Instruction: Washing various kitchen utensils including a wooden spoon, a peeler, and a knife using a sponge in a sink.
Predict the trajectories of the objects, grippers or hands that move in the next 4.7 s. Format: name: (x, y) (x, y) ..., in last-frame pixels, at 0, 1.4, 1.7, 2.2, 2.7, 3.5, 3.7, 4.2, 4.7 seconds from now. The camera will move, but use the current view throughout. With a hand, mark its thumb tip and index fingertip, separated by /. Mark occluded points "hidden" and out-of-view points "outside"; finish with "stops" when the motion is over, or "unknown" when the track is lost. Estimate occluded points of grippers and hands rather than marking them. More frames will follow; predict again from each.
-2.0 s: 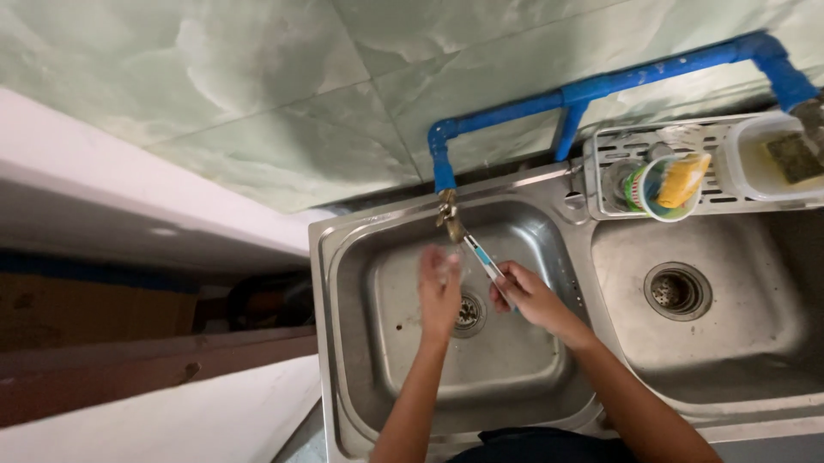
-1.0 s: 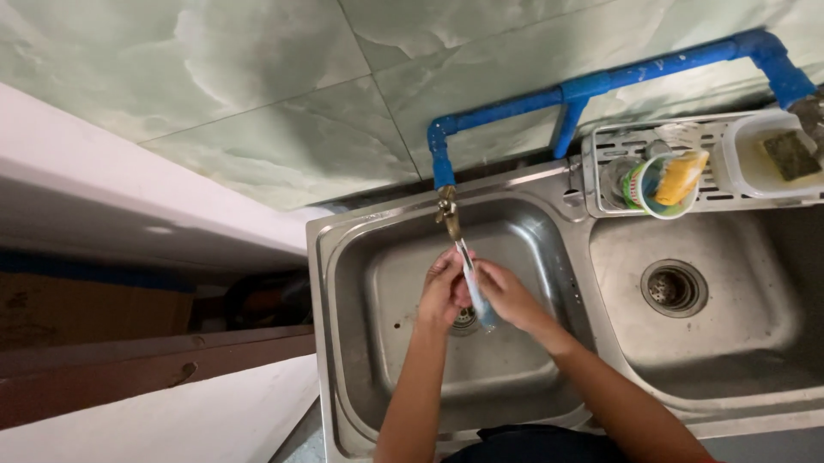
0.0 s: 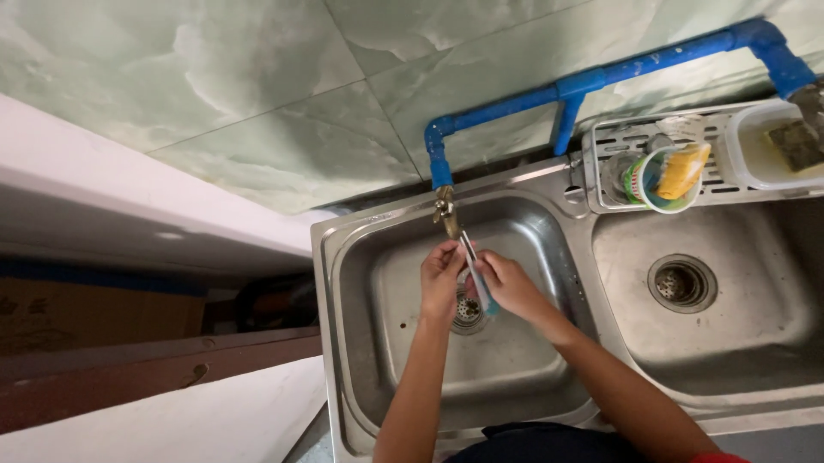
white and blue peeler: (476, 274) (472, 269) (474, 269) (479, 275) (487, 267) (486, 257) (481, 252) (485, 263) (489, 254)
yellow and green sponge: (682, 171) (682, 171) (682, 171) (682, 171) (682, 171) (682, 171) (682, 171) (695, 140) (653, 162)
left hand: (459, 248)/(464, 244) (456, 246)/(450, 232) (456, 244)/(455, 233) (463, 241)/(465, 238) (460, 239)/(474, 235) (480, 246)/(495, 250) (482, 232)/(496, 237) (482, 241)/(488, 230) (490, 245)/(503, 232)
right hand: (476, 266)/(468, 263) (472, 277)/(461, 258) (476, 284)/(469, 274) (483, 288)/(479, 277) (492, 283)/(483, 271) (542, 263)/(536, 251) (588, 237)/(580, 226) (685, 145)/(697, 139) (648, 139)/(628, 132)

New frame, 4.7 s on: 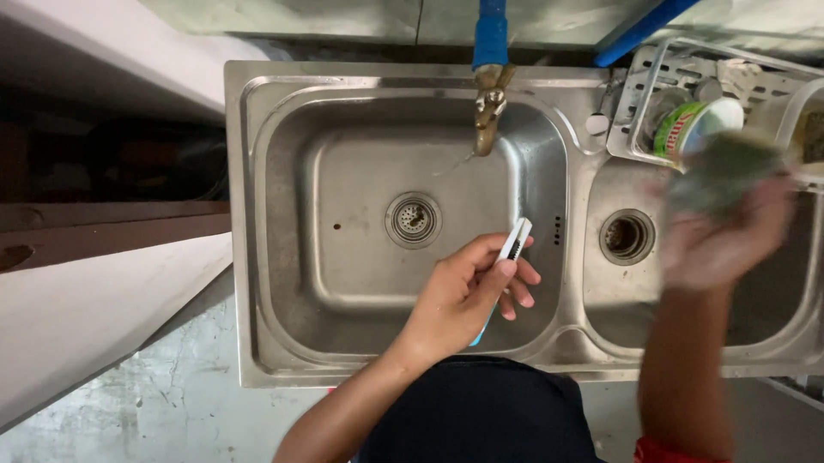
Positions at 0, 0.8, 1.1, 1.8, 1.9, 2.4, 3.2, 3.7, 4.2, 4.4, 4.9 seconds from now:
white and blue peeler: (503, 273) (498, 281) (481, 260) (468, 264) (473, 252) (470, 240) (480, 255) (469, 269) (474, 274) (470, 271) (475, 277)
yellow and green sponge: (721, 177) (613, 171) (527, 232) (542, 209) (513, 226) (488, 208) (500, 225) (532, 238) (513, 248) (509, 240) (499, 246)
left hand: (510, 264)/(529, 243) (499, 274)/(505, 270) (488, 260)/(490, 246) (476, 263)/(469, 254) (479, 254)/(469, 250) (476, 241)/(468, 233) (487, 256)/(476, 247) (480, 264)/(469, 265) (485, 273)/(479, 272) stops
right hand: (776, 170)/(743, 141) (605, 174)/(599, 174) (520, 239)/(511, 222) (551, 192)/(534, 196) (521, 228)/(504, 223) (498, 198)/(484, 206) (502, 223)/(488, 224) (565, 224)/(524, 213) (499, 255)/(498, 235) (498, 246)/(517, 221) (497, 251)/(489, 240)

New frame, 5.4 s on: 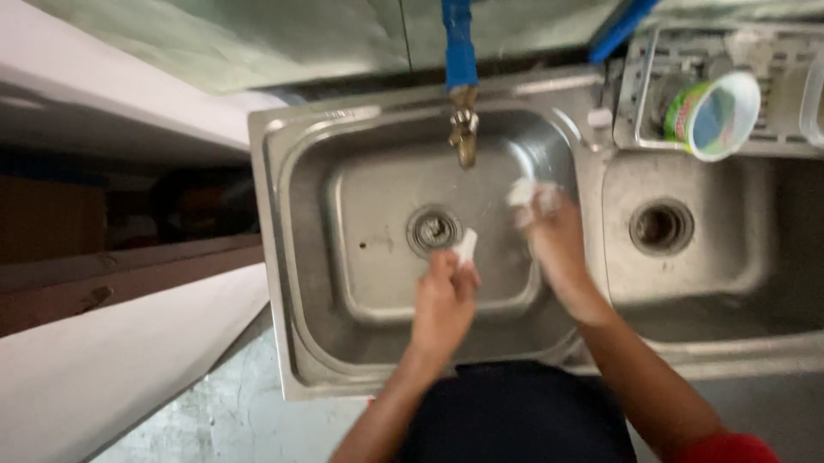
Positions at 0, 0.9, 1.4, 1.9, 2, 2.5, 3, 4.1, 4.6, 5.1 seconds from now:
white and blue peeler: (461, 258) (465, 265) (463, 217) (469, 212) (459, 195) (466, 194) (465, 194) hidden (431, 154) (428, 142)
yellow and green sponge: (532, 197) (489, 245) (767, 116) (738, 119) stops
left hand: (468, 262)/(460, 262) (471, 265)/(465, 265) (464, 222)/(468, 223) (466, 187)/(465, 186) (456, 190)/(454, 186) (466, 185)/(467, 172) (464, 175)/(463, 162) (393, 150)/(403, 129) (424, 169)/(430, 165) (430, 139)/(438, 138)
right hand: (533, 188)/(520, 189) (479, 241)/(468, 242) (755, 128)/(760, 134) (486, 203)/(484, 194) (463, 199)/(458, 186) (466, 208)/(455, 214) (463, 212)/(457, 205) (404, 152)/(404, 146) (432, 171)/(439, 144) (442, 148)/(454, 115)

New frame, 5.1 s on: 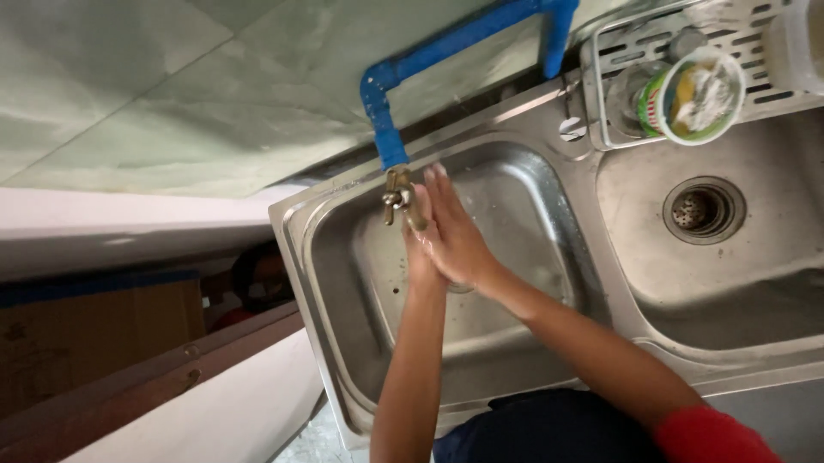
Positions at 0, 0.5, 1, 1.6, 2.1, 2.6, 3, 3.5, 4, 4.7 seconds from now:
white and blue peeler: (419, 200) (411, 190) (406, 190) (424, 216) (439, 238) (470, 244) (469, 243) (473, 257) (461, 259) (458, 257)
left hand: (420, 197)/(432, 190) (418, 203)/(431, 180) (402, 201)/(422, 179) (402, 195)/(420, 169) (420, 212)/(441, 208) (426, 216)/(460, 199) (429, 217)/(462, 201) (434, 220)/(467, 209) (424, 224)/(453, 203) (427, 223)/(446, 212)
right hand: (420, 211)/(433, 170) (421, 204)/(423, 175) (409, 242)/(414, 191) (410, 249)/(414, 198) (452, 250)/(445, 250) (479, 250)/(472, 252) (481, 253)/(474, 255) (482, 265)/(473, 265) (475, 274)/(458, 258) (467, 270)/(451, 250)

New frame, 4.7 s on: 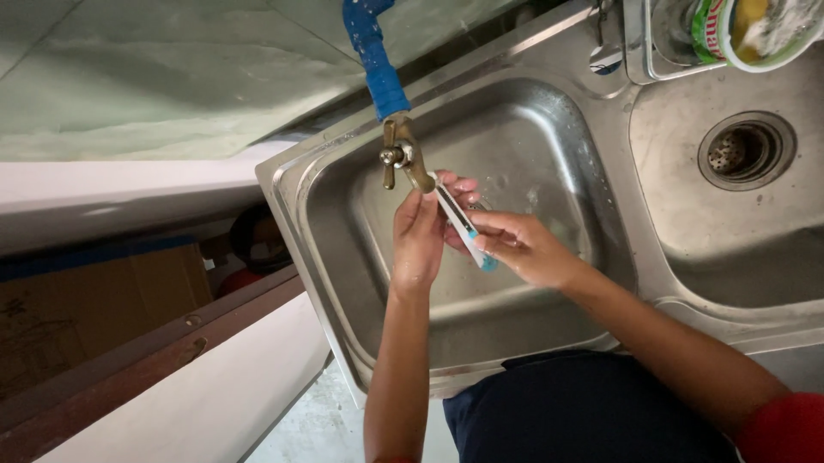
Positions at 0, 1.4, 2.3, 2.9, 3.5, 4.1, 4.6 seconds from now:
white and blue peeler: (465, 226) (455, 190) (457, 203) (457, 200) (456, 203) (457, 152) hidden
left hand: (429, 190)/(450, 177) (446, 188)/(450, 170) (433, 189)/(437, 169) (441, 189)/(444, 174) (447, 199)/(450, 183) (446, 132)/(445, 112) unknown
right hand: (475, 240)/(456, 219) (459, 196)/(468, 210) (467, 212)/(459, 201) (464, 210)/(461, 203) (461, 220)/(461, 210) (470, 159)/(470, 153) (386, 197)/(385, 192)

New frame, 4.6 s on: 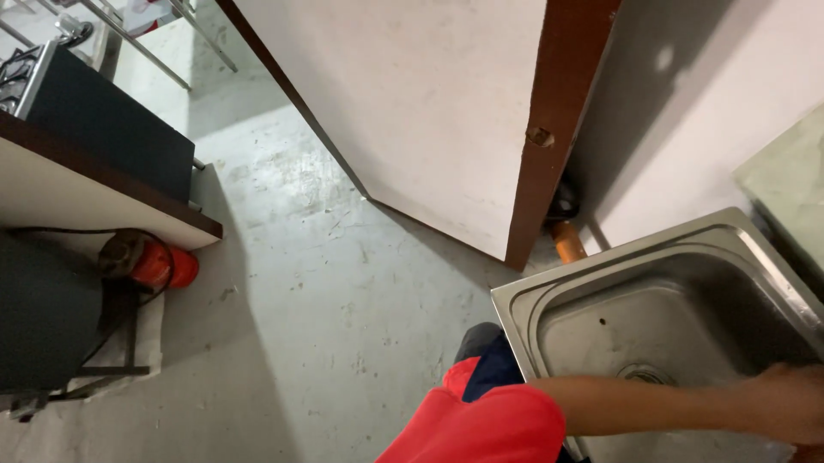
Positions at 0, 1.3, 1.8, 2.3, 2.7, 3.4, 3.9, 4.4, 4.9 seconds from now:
white and blue peeler: hidden outside (787, 447) (752, 441) (760, 446) (741, 458) outside outside (784, 437)
right hand: (728, 354)/(727, 350) outside/(732, 457) (732, 447)/(745, 438) (704, 418)/(711, 421) (712, 419)/(718, 423) outside/(730, 448) outside outside/(739, 458) (766, 429)/(760, 424)

